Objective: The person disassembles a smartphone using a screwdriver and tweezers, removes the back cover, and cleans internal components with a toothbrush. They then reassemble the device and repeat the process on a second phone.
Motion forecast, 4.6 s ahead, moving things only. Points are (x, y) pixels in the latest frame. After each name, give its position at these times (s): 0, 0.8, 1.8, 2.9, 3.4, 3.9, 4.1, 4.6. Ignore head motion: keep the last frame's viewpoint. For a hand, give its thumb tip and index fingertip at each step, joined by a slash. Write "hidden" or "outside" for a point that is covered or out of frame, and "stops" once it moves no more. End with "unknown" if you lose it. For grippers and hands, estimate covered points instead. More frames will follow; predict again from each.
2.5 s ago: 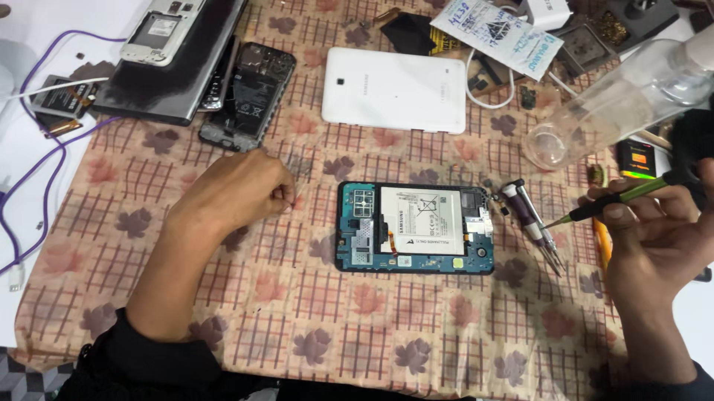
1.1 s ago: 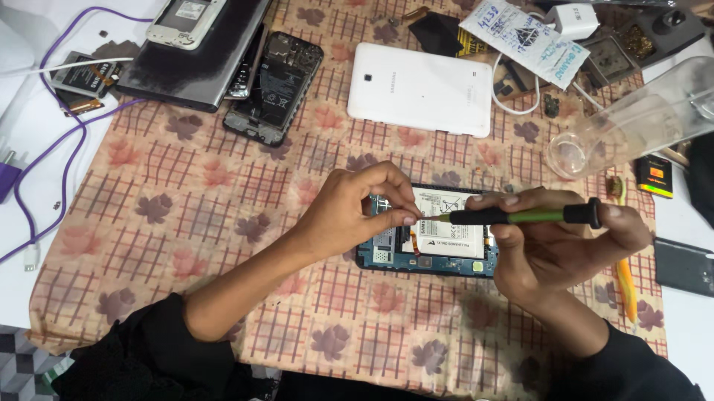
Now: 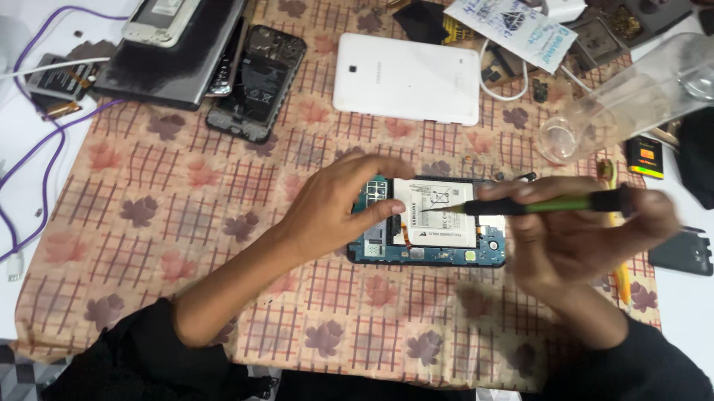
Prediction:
green and black screwdriver: (530, 205) (578, 198) (566, 220) (455, 159) (395, 159) (389, 161) (387, 163) (377, 166)
left hand: (402, 212)/(407, 173) (402, 271)/(425, 231) (396, 229)/(397, 217) (358, 206)/(368, 177) (357, 217)/(363, 183) (355, 228)/(361, 182) stops
right hand: (519, 198)/(625, 191) (566, 215)/(626, 183) (553, 243)/(620, 207) (451, 168)/(505, 123) (392, 177)/(420, 135) (387, 177)/(408, 138) (385, 180)/(399, 138) (371, 182)/(391, 142)

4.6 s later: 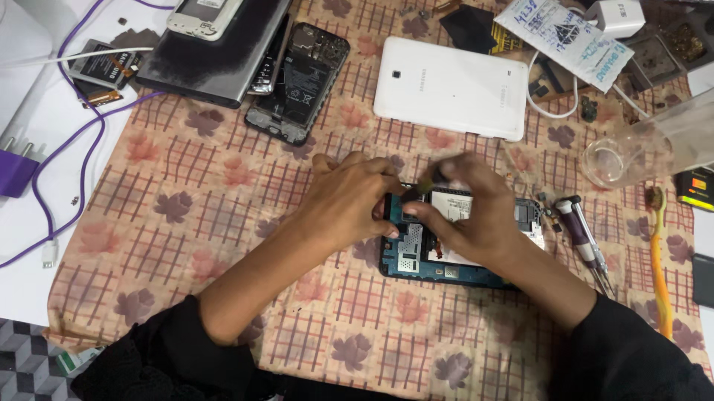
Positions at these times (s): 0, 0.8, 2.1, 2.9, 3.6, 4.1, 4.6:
green and black screwdriver: (422, 187) (422, 186) (531, 157) (560, 214) (602, 237) (650, 238) (621, 236)
left hand: (387, 242)/(394, 198) (335, 209)/(332, 197) (395, 170)/(403, 162) (441, 224)/(455, 160) (452, 238)/(464, 186) (476, 332)/(502, 264) (521, 325)/(527, 251)
right hand: (411, 201)/(441, 165) (410, 202)/(439, 161) (491, 165)/(597, 128) (517, 212)/(658, 202) (567, 231)/outside (622, 253)/outside (597, 249)/(676, 220)

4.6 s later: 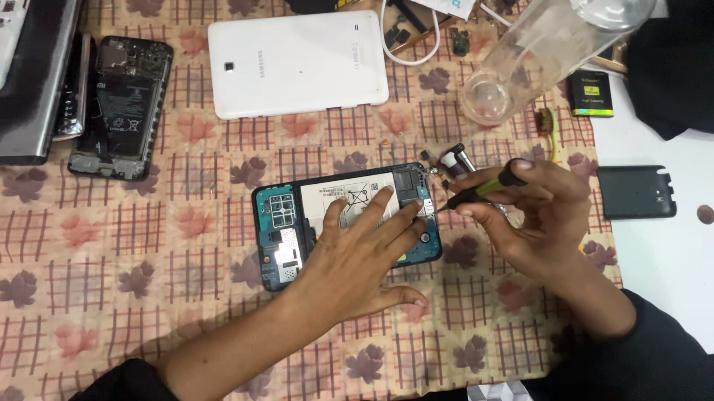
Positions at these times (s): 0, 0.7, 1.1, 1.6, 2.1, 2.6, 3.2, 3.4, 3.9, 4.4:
green and black screwdriver: (482, 189) (473, 191) (471, 191) (463, 193) (478, 209) (474, 192) (475, 196) (472, 188) (464, 207) (473, 197)
right hand: (470, 206)/(520, 162) (462, 212)/(503, 168) (462, 211)/(503, 169) (463, 215)/(482, 174) (453, 225)/(514, 194) (460, 220)/(510, 182) (452, 214)/(513, 176) (466, 211)/(501, 171) (465, 217)/(493, 194) (466, 213)/(500, 178)

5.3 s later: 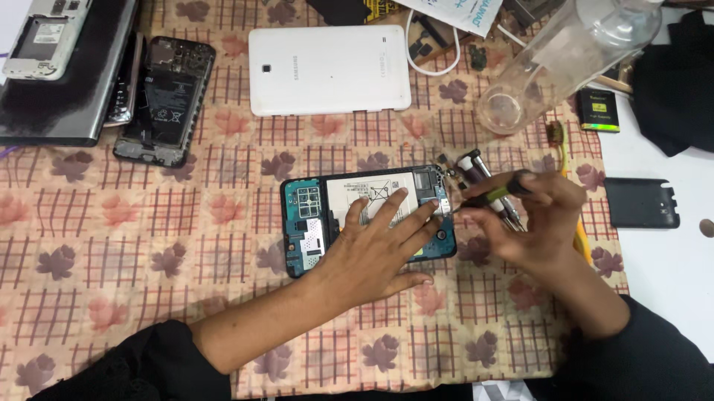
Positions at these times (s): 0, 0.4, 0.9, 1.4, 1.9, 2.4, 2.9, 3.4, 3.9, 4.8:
green and black screwdriver: (493, 195) (530, 177) (294, 172) (292, 175) (289, 177) (263, 183) (267, 175) (264, 180) (267, 178) (260, 191)
left hand: (426, 283)/(430, 225) (325, 167)/(319, 148) (284, 198)/(280, 179) (283, 202)/(277, 181) (285, 204)/(276, 183) (283, 200)/(260, 186) (286, 204)/(270, 186) (281, 203)/(270, 186) stops
right hand: (467, 215)/(523, 178) (467, 190)/(560, 140) (290, 194)/(294, 139) (290, 193)/(292, 147) (286, 196)/(288, 147) (277, 189)/(255, 158) (264, 193)/(261, 152) (267, 193)/(261, 154) (278, 218)/(269, 166) (266, 227)/(256, 177)

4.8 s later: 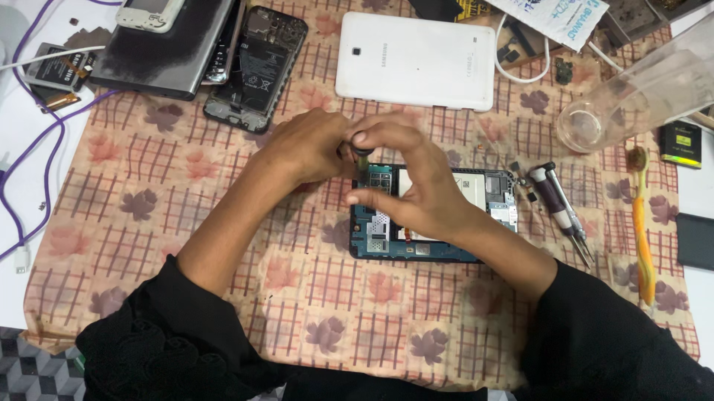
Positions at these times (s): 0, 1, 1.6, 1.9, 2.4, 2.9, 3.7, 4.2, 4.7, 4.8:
green and black screwdriver: (363, 164) (401, 138) (479, 173) (480, 173) (478, 172) (478, 171) (478, 177) (529, 165) (544, 173) (542, 178)
opened tablet with blue circuit board and white battery: (434, 214) (434, 214) (434, 214) (434, 214) (434, 214) (434, 214) (434, 214) (434, 214) (369, 225) (319, 234)
left hand: (356, 178)/(343, 166) (350, 171)/(354, 157) (342, 175)/(383, 148) (349, 185)/(387, 153) (348, 187)/(369, 154) (334, 162)/(347, 174) (347, 182)/(351, 167) (386, 295)/(419, 163) (336, 305)/(320, 187) (286, 323)/(262, 202)
right hand: (355, 200)/(368, 149) (374, 154)/(414, 99) (465, 193)/(510, 150) (463, 192)/(510, 148) (460, 191)/(503, 146) (460, 191)/(503, 142) (456, 196)/(501, 152) (494, 178)/(574, 144) (516, 185)/(608, 152) (516, 190)/(604, 157)

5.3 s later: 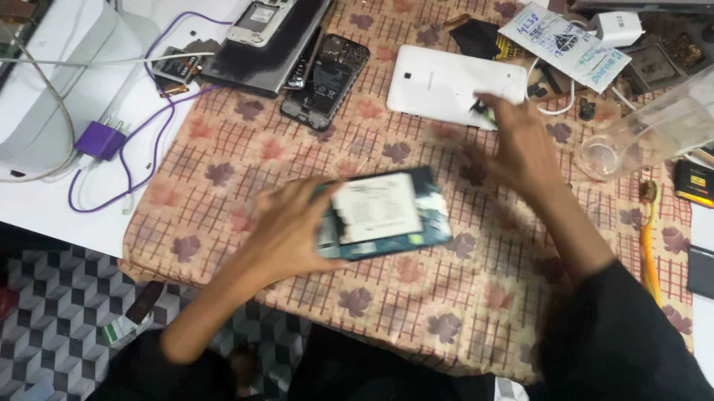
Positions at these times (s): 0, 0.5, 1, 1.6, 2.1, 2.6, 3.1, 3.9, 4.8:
green and black screwdriver: (486, 113) (503, 87) (490, 123) (510, 129) (514, 125) (518, 120) (496, 202) (490, 204) (483, 218)
opened tablet with blue circuit board and white battery: (378, 214) (418, 211) (417, 206) (417, 206) (417, 206) (417, 206) (417, 206) hidden hidden
white Samsung tablet back cover: (456, 88) (454, 95) (429, 89) (384, 65) (424, 89) (390, 176) (417, 202) (407, 214) (207, 154)
left hand: (341, 277)/(337, 180) (378, 242)/(381, 144) (421, 152)/(424, 131) (353, 85)/(371, 82) (381, 94)/(388, 87) (411, 140)/(427, 133) (453, 173)/(448, 156) (400, 259)/(413, 167) (214, 178)/(199, 107)
right hand: (475, 152)/(482, 97) (488, 140)/(504, 75) (438, 178)/(485, 93) (491, 126)/(493, 119) (483, 140)/(478, 134) (514, 116)/(504, 112) (472, 236)/(484, 175) (463, 226)/(483, 181) (476, 224)/(473, 206)

